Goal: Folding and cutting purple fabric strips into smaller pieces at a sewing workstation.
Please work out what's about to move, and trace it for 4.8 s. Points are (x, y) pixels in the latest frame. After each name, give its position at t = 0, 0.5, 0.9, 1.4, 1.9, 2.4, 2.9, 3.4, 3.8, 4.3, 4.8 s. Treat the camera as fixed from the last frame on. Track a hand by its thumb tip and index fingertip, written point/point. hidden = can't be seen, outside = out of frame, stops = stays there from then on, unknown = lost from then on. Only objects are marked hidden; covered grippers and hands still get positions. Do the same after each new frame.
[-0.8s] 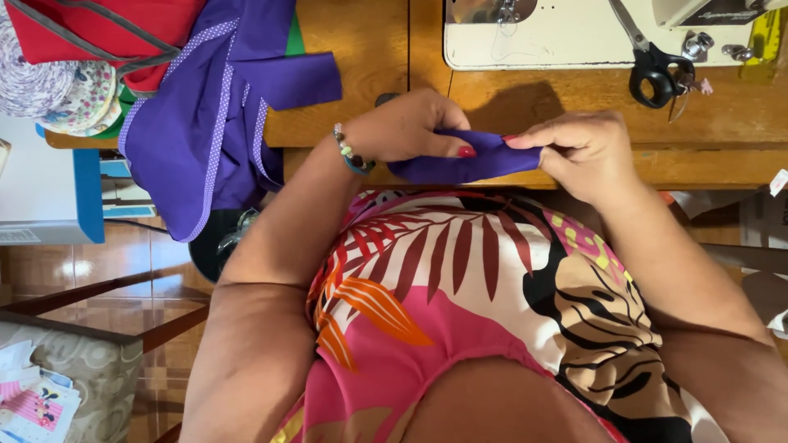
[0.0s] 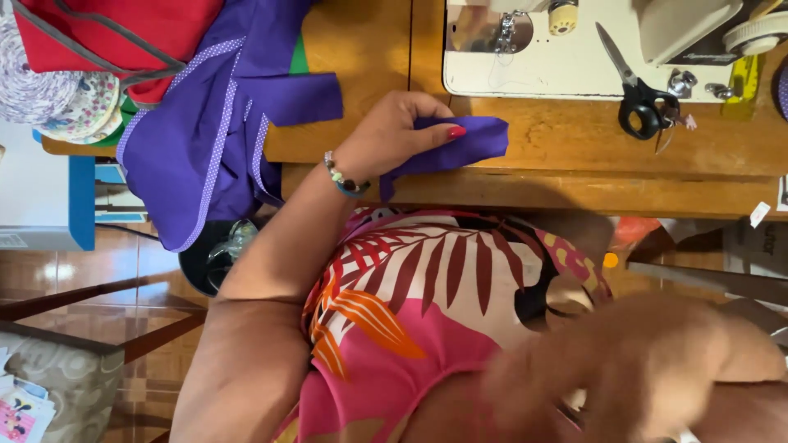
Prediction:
small purple fabric strip: (453, 148) (455, 164) (454, 177) (480, 149) (482, 150) (464, 131) (460, 131) (470, 117) (466, 123) (476, 135) (485, 142)
left hand: (462, 131)/(456, 137) (467, 148)/(470, 149) (471, 153)/(476, 156) (484, 190)/(482, 111) (459, 130)/(471, 126) (499, 172)/(499, 152) (492, 166)/(479, 171) (479, 159)/(484, 169) (495, 166)/(472, 162) (495, 174)/(488, 176) (492, 164)/(486, 177)
right hand: (552, 371)/(503, 374) (520, 165)/(513, 134) (510, 172)/(490, 149) (518, 144)/(516, 135) (510, 154)/(511, 141) (503, 145)/(520, 152) (499, 143)/(516, 150) (501, 146)/(510, 128) (498, 140)/(493, 133) (493, 137)/(511, 141) (493, 141)/(510, 147)

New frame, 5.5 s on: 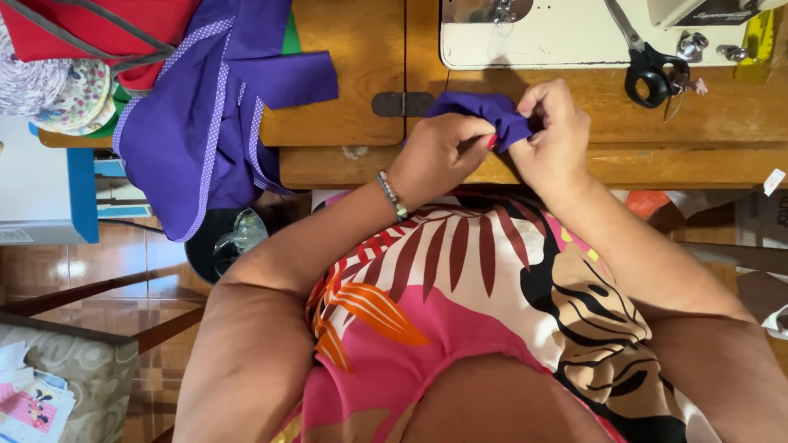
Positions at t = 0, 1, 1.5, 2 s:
small purple fabric strip: (484, 111) (494, 120) (492, 125) (494, 126)
left hand: (488, 139)/(472, 157) (486, 142)/(478, 149) (474, 121)/(473, 128) (478, 127)/(472, 137)
right hand: (509, 117)/(527, 114) (497, 110)/(508, 108) (501, 123)/(492, 118) (494, 122)/(518, 133)

